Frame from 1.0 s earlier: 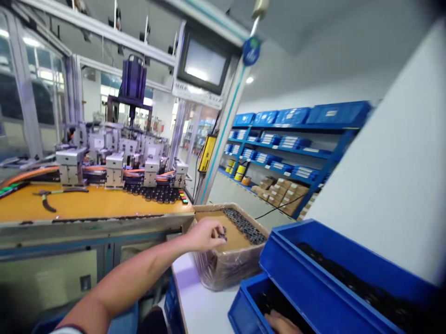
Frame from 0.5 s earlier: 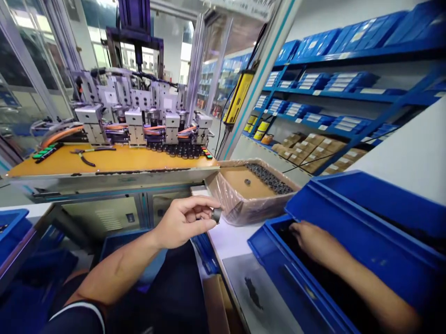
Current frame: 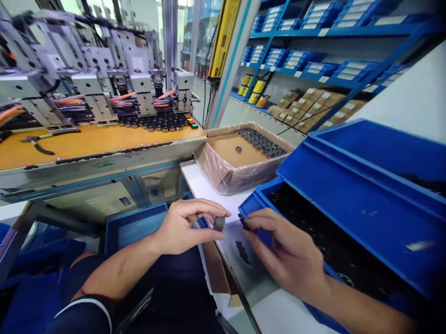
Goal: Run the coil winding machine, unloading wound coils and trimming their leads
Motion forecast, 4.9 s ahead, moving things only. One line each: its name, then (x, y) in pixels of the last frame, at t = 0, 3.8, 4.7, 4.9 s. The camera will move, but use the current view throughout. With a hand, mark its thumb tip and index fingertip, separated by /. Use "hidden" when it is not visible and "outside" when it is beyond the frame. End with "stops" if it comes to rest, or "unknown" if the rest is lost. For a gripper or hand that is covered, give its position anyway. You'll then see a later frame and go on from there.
grey metal stator core: (219, 224) (207, 212) (225, 229) (237, 233)
black plastic end cap: hidden (256, 196) (247, 228) (244, 235)
left hand: (225, 241)/(227, 216) (215, 229)/(216, 205) (236, 250)/(232, 219) (245, 256)/(236, 222)
right hand: (248, 228)/(245, 227) (269, 200)/(261, 197) (238, 235)/(236, 228) (242, 239)/(242, 230)

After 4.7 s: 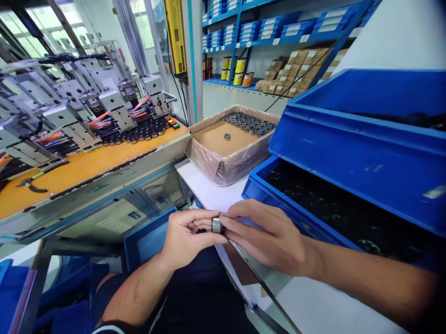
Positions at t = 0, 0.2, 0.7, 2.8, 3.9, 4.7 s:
grey metal stator core: (227, 136) (227, 136) (227, 136) hidden (210, 226) (216, 229)
black plastic end cap: (232, 221) (232, 229) (224, 227) hidden hidden hidden
left hand: (230, 245)/(221, 214) (238, 250)/(222, 217) (227, 243)/(221, 216) (235, 138)/(232, 133) (213, 247)/(209, 217) (223, 252)/(217, 220)

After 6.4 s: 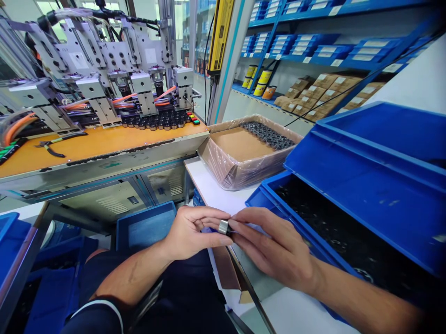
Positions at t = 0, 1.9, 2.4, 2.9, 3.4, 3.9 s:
grey metal stator core: (224, 226) (208, 216) (187, 207) (205, 217) (214, 217) (222, 227)
black plastic end cap: (229, 229) (204, 215) (184, 205) (201, 216) (210, 217) (217, 227)
black plastic end cap: hidden hidden hidden (238, 212) (220, 218) (227, 227)
left hand: (233, 249)/(231, 217) (220, 237)/(214, 205) (197, 223)/(198, 201) (214, 240)/(217, 212) (226, 239)/(221, 210) (236, 252)/(225, 213)

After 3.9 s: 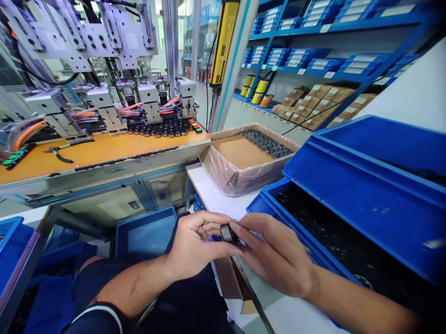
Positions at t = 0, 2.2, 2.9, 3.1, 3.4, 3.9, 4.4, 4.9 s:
black-handled wire cutters: (62, 152) (62, 152) (51, 126) (46, 105) (46, 91) (35, 44) (25, 53) (26, 57)
left hand: (242, 257)/(230, 220) (85, 165)/(100, 177) (38, 105)/(62, 116) (30, 83)/(56, 96) (6, 51)/(55, 76) (69, 143)/(72, 144) (74, 149)/(72, 145) (72, 147)/(71, 144)
right hand: (236, 241)/(230, 230) (75, 171)/(77, 144) (56, 128)/(50, 118) (46, 90)/(47, 106) (54, 78)/(21, 92) (24, 32)/(42, 52) (13, 53)/(23, 55) (14, 53)/(29, 59)

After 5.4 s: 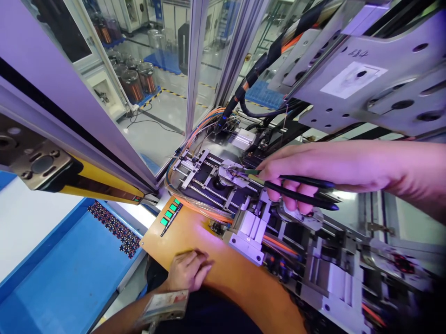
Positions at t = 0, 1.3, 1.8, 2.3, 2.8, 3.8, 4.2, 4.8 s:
black-handled wire cutters: (272, 183) (441, 264) outside outside outside outside outside hidden
left hand: (208, 265)/(210, 258) (206, 264)/(210, 259) (207, 265)/(210, 261) (207, 269)/(209, 262) (206, 266)/(206, 257) (211, 274)/(203, 259) (210, 272)/(202, 257) (219, 277)/(212, 263)
right hand: (258, 179)/(271, 195) (426, 265)/(440, 286) outside/(436, 274) outside outside unknown

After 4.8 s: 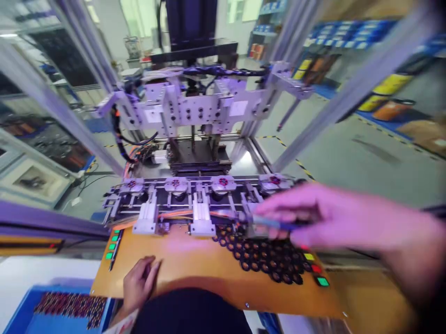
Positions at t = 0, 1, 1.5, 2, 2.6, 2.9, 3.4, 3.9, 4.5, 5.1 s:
black-handled wire cutters: (275, 224) (188, 264) stops
copper-wound stator coil: (132, 184) (129, 184) hidden hidden (141, 258) stops
copper-wound stator coil: (223, 183) (223, 183) (223, 183) (223, 183) (223, 183) (221, 182) (227, 180) (183, 262) (125, 284) (137, 273)
copper-wound stator coil: (276, 181) (276, 181) hidden hidden (272, 183) (272, 181) (269, 194) (224, 266) (165, 289) (152, 275)
left hand: (159, 266)/(157, 261) (124, 198)/(123, 186) (131, 193)/(128, 193) (125, 275)/(127, 278) (177, 232)/(178, 221) (221, 192)/(223, 183) (233, 189)/(229, 185) (183, 270)/(176, 276) (135, 293)/(121, 279) (136, 288)/(129, 275)
right hand: (282, 240)/(249, 216) (179, 196)/(174, 188) unknown

